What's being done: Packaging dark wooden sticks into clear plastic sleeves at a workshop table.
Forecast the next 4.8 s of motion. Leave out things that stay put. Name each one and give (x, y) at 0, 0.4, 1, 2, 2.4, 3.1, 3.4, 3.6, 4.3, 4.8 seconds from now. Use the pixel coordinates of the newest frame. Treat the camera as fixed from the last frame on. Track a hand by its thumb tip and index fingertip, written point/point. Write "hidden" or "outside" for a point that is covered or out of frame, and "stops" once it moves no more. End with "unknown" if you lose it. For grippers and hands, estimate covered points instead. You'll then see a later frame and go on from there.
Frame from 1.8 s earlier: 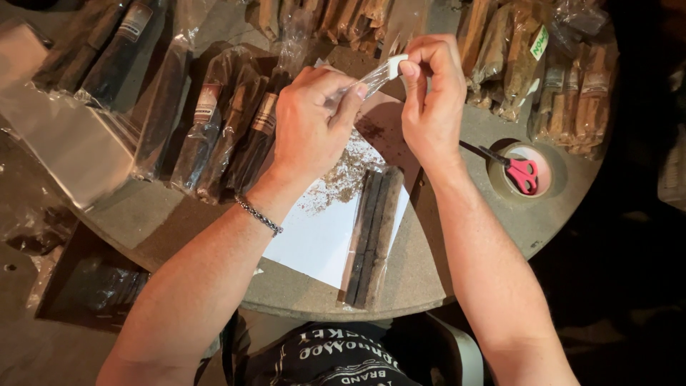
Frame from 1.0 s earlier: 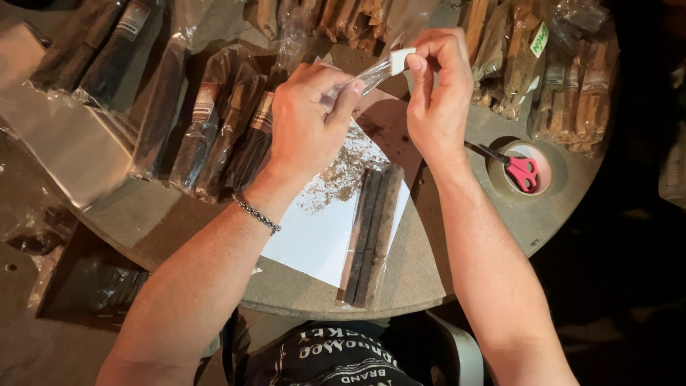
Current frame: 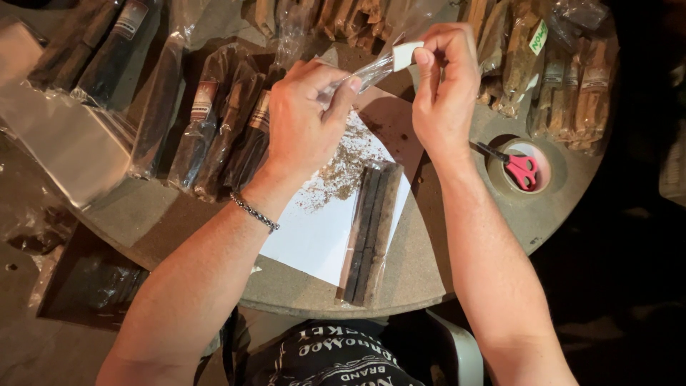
brown and white label sticker: (406, 55) (408, 54) (410, 52) (416, 49) (417, 49) (420, 48) (422, 47) (424, 47) stops
right hand: (425, 44)/(425, 57) (429, 43)/(427, 56) (431, 40)/(428, 54) (440, 39)/(436, 53) (442, 39)/(438, 53) (446, 40)/(443, 52) (448, 39)/(445, 51) (450, 36)/(446, 50) (457, 36)/(452, 48) (457, 37)/(452, 49)

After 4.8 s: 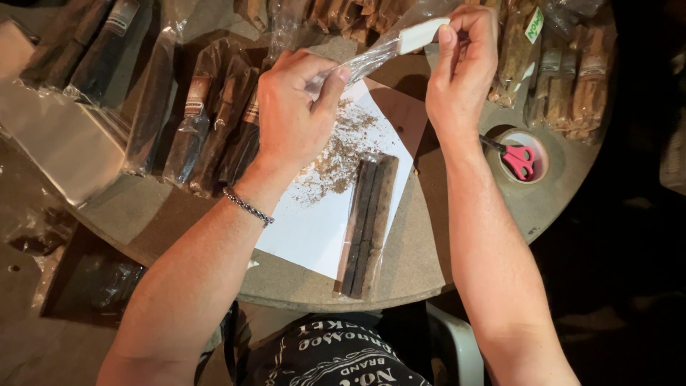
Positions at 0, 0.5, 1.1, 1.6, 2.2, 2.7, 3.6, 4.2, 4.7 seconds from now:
empty crumpled clear plastic sleeve: (364, 61) (365, 61) (365, 61) (315, 58) hidden hidden (309, 74) stops
brown and white label sticker: (422, 34) (424, 35) (425, 35) (436, 11) (337, 54) (346, 51) (369, 226) stops
left hand: (345, 71)/(346, 72) (345, 71)/(346, 72) (345, 71)/(345, 76) (294, 28)/outside (334, 59)/(330, 81) (332, 62)/(334, 86) (362, 223)/(350, 247) (362, 225)/(354, 248) (342, 239)/(345, 226)
right hand: (451, 25)/(446, 38) (453, 23)/(449, 37) (452, 23)/(448, 36) (468, 21)/(462, 33) (356, 69)/(360, 76) (437, 55)/(424, 35) (390, 295)/(395, 239) (376, 308)/(368, 242) (378, 301)/(368, 244)

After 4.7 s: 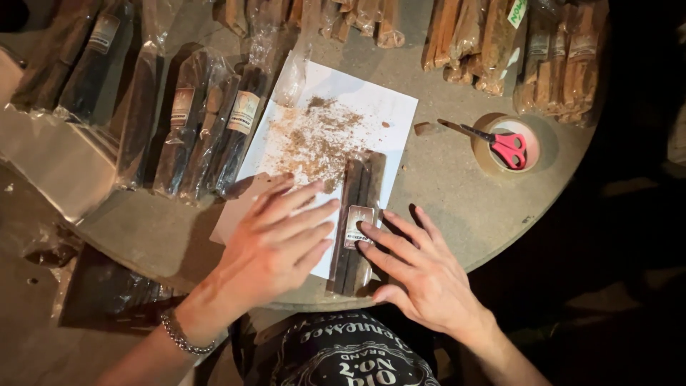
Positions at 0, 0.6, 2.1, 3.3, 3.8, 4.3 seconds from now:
brown and white label sticker: (359, 227) (361, 226) (363, 225) hidden (91, 126) (91, 126)
flat pack of dark and brown sticks in clear sleeve: (357, 223) (357, 226) (361, 223) (124, 110) (95, 128) (95, 128)
labeled bundle of black sticks in crinkled sleeve: (179, 128) (179, 128) (179, 128) (179, 128) (185, 126) (293, 165)
left hand: (334, 240)/(336, 227) (355, 252)/(358, 217) (381, 238)/(345, 181) (132, 107)/(95, 101) (196, 135)/(180, 143) (303, 208)/(274, 182)
right hand: (371, 299)/(360, 243) (362, 260)/(414, 173) (425, 292)/(413, 236) (422, 286)/(410, 238) (420, 282)/(408, 231) (322, 152)/(317, 164)

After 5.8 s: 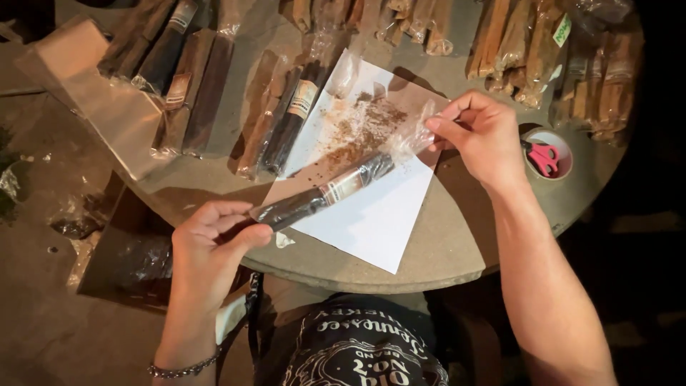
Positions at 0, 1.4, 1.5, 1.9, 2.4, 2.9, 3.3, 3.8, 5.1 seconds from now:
labeled bundle of black sticks in crinkled sleeve: (334, 190) (353, 188) (354, 188) (362, 190) (390, 207) (391, 217) (398, 217) (364, 214) (362, 214)
left hand: (274, 229)/(253, 202) (304, 239)/(292, 240) (304, 237)/(294, 240) (316, 241)/(317, 253) (332, 261)/(333, 272) (342, 270)/(332, 280) (358, 267)/(346, 292) (339, 283)/(343, 307) (335, 289)/(330, 301)
right hand: (431, 119)/(443, 118) (362, 327)/(355, 314) (362, 324)/(355, 313) (358, 299)/(347, 270) (356, 294)/(340, 247) (376, 293)/(355, 277) (381, 291)/(359, 282) (372, 288)/(338, 268) (357, 282)/(348, 303)

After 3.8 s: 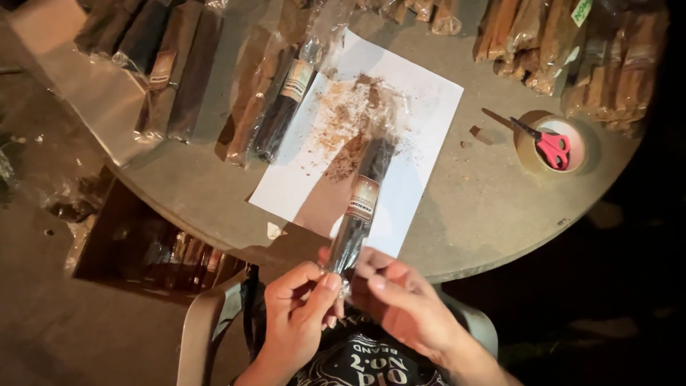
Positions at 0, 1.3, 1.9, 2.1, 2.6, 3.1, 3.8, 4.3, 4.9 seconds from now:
labeled bundle of black sticks in crinkled sleeve: (362, 204) (360, 204) (374, 208) (377, 210) (380, 220) (396, 229) (393, 230) (387, 230) (382, 230)
left hand: (335, 277)/(338, 301) (330, 283)/(325, 295) (358, 279)/(352, 299) (363, 284)/(347, 314) (357, 293)/(338, 322) (365, 296)/(359, 313) (359, 297)/(354, 274) (357, 314)/(339, 299) (352, 322)/(334, 313)
right hand: (369, 284)/(333, 260) (353, 275)/(343, 297) (366, 283)/(362, 319) (377, 284)/(355, 300) (369, 293)/(365, 309) (368, 293)/(360, 324) (369, 301)/(354, 316) (358, 288)/(352, 302) (356, 290)/(341, 309)

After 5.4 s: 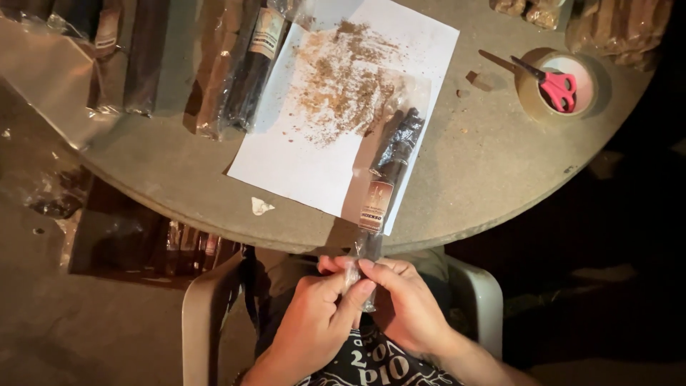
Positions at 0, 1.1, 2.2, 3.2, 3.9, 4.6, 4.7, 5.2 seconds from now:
labeled bundle of black sticks in crinkled sleeve: (382, 195) (342, 179) (301, 69) (314, 149) (325, 148) (330, 153) stops
left hand: (367, 284)/(354, 311) (325, 197)/(307, 230) outside/(122, 96) (243, 187)/(225, 187) (208, 195)/(199, 223) (262, 201)/(235, 211) (245, 190)/(235, 209) (238, 195)/(249, 195)
right hand: (361, 264)/(334, 264) (302, 206)/(279, 147) (353, 102)/(345, 78) (353, 166)/(338, 119) (390, 125)/(383, 90) (395, 130)/(380, 89) (394, 134)/(389, 102) (449, 110)/(468, 62)

